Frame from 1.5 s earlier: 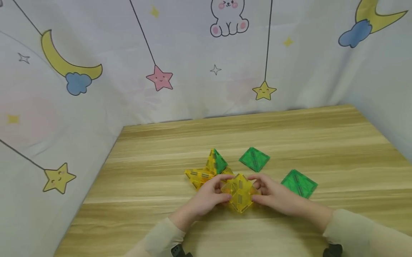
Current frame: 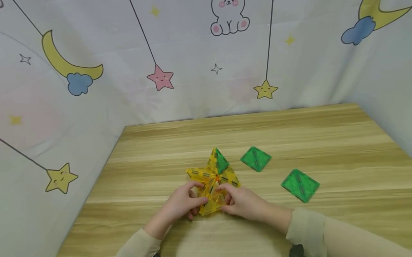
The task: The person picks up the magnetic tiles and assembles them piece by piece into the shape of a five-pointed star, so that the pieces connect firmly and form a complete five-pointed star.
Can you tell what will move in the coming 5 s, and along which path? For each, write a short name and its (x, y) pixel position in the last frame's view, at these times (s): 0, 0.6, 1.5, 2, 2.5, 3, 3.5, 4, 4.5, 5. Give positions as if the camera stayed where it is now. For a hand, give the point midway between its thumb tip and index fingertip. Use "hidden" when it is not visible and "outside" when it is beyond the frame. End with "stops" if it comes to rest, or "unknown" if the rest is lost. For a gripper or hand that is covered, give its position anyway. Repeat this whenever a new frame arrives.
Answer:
yellow magnetic tile pair: (210, 198) (209, 193) (211, 189) stops
green magnetic tile pair: (301, 186) (301, 186) (290, 189) (272, 198) (266, 201) (259, 206) (259, 205) (255, 200) (247, 193) (234, 183)
left hand: (204, 192) (205, 193) (204, 185) (220, 189) (242, 200) (248, 202) (246, 203) (245, 198) (236, 187) (223, 180)
right hand: (214, 199) (231, 188) (279, 185) (268, 191) (268, 196) (260, 201) (259, 202) (258, 197) (247, 184) (240, 178)

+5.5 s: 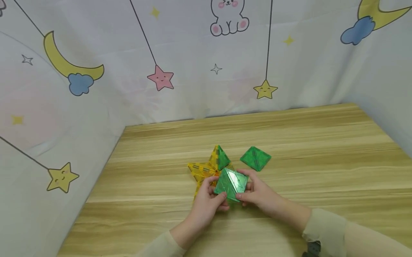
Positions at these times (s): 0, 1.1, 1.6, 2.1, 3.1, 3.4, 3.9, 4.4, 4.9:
yellow magnetic tile pair: (199, 188) (199, 188) (199, 188) (199, 188) (208, 183) stops
green magnetic tile pair: (256, 158) (256, 158) (254, 158) (257, 166) (266, 199) (271, 207) (271, 209) (272, 210) (268, 202)
left hand: (220, 183) (223, 189) (229, 189) (228, 190) (238, 198) (249, 209) (257, 207) (257, 207) (254, 193)
right hand: (232, 182) (236, 181) (253, 159) (254, 168) (261, 195) (266, 202) (272, 206) (273, 208) (264, 186)

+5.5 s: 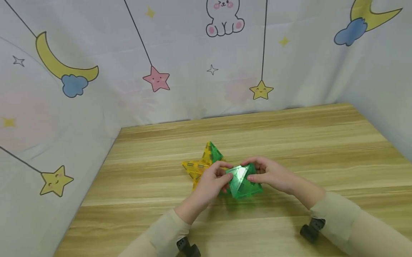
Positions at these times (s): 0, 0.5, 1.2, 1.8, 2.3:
yellow magnetic tile pair: (196, 182) (196, 182) (196, 182) (202, 184) (216, 188)
green magnetic tile pair: (227, 189) (227, 189) (227, 189) (225, 182) (240, 186)
green magnetic tile pair: (244, 182) (232, 168) (229, 163) (229, 163) (243, 167)
yellow and green magnetic tile star assembly: (207, 161) (207, 161) (207, 161) (209, 163) (222, 166)
left hand: (229, 170) (223, 164) (210, 167) (187, 161) (198, 164)
right hand: (240, 169) (231, 159) (229, 156) (231, 157) (245, 160)

